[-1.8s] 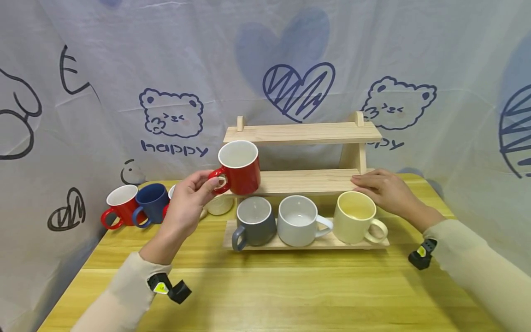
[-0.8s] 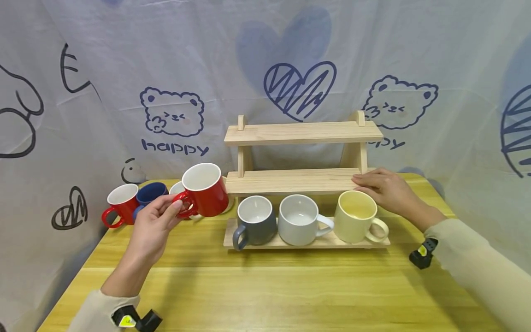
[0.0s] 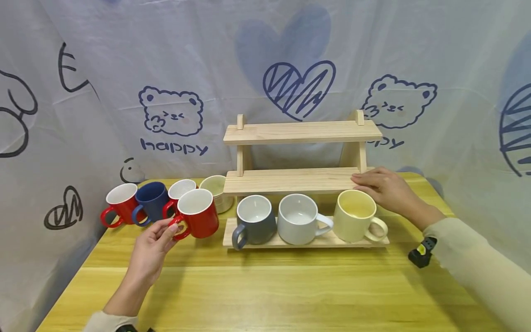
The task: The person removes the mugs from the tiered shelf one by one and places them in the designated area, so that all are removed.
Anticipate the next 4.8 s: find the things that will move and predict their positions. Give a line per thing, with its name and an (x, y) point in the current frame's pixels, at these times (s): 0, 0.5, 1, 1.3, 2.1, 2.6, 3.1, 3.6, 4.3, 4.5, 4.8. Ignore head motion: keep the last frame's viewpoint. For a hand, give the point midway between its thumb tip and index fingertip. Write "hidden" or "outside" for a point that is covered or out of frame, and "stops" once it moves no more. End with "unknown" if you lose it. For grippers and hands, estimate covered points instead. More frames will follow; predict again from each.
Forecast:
red mug with white interior: (198, 213) (208, 221) stops
left hand: (183, 219) (193, 226) (196, 231) (196, 232) (197, 220) (222, 221) (237, 231) (241, 230) (236, 233) stops

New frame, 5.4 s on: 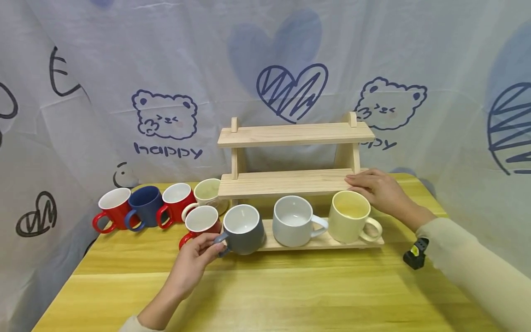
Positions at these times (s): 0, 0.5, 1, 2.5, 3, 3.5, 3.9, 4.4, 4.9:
gray mug with white interior: (243, 230) (231, 229) (206, 224) (151, 219) (154, 225) (162, 230) (166, 234) stops
left hand: (225, 238) (210, 234) (184, 228) (133, 227) (137, 231) (146, 236) (150, 238) (154, 240) (155, 241)

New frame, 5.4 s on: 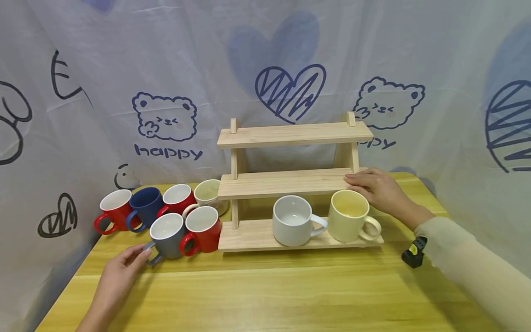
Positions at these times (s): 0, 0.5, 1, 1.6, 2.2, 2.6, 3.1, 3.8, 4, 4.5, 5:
wide white mug: (292, 220) (292, 220) (292, 220) (292, 220) (292, 220) (292, 220) (292, 220) (292, 220) (292, 220) (283, 208) (277, 212)
left hand: (154, 242) (161, 236) (184, 234) (215, 230) (254, 228) (276, 234) (298, 233) (317, 228) (320, 228) (319, 230) (310, 238)

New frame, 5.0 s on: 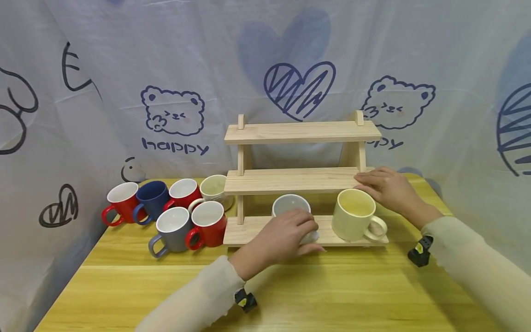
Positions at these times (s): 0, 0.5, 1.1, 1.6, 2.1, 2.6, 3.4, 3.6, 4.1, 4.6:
wide white mug: (291, 208) (287, 213) (281, 218) (278, 217) (277, 218) (276, 218) (269, 219) (262, 217) (233, 205) (206, 201)
left hand: (315, 236) (298, 233) (275, 232) (264, 226) (259, 224) (258, 224) (250, 225) (243, 224) (215, 216) (186, 212)

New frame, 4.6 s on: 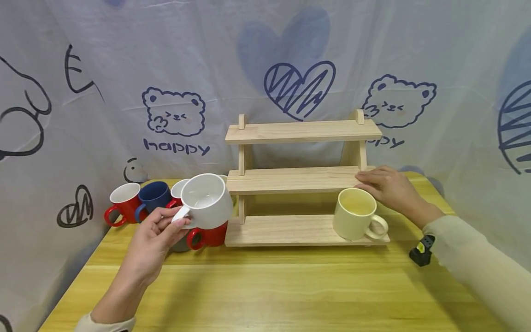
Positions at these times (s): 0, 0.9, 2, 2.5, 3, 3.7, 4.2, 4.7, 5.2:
wide white mug: (207, 201) (148, 201) (127, 225) (134, 233) (138, 237) stops
left hand: (188, 212) (130, 214) (110, 233) (118, 240) (125, 243) (122, 240) (143, 229) (189, 224) (230, 220)

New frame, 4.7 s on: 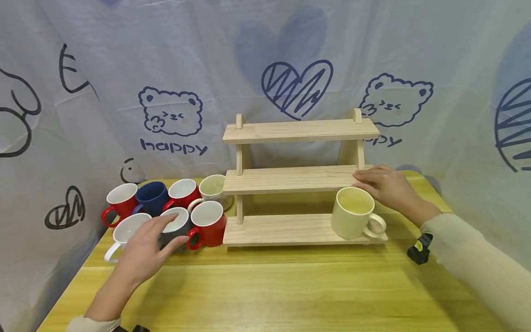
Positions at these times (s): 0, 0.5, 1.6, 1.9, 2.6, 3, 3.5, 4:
pale yellow mug: (353, 213) (353, 213) (353, 213) (353, 213) (353, 213) (355, 202) (351, 204) (344, 208)
left hand: (186, 224) (227, 220) (311, 226) (327, 225) (373, 231) (383, 230) (374, 230) (353, 232)

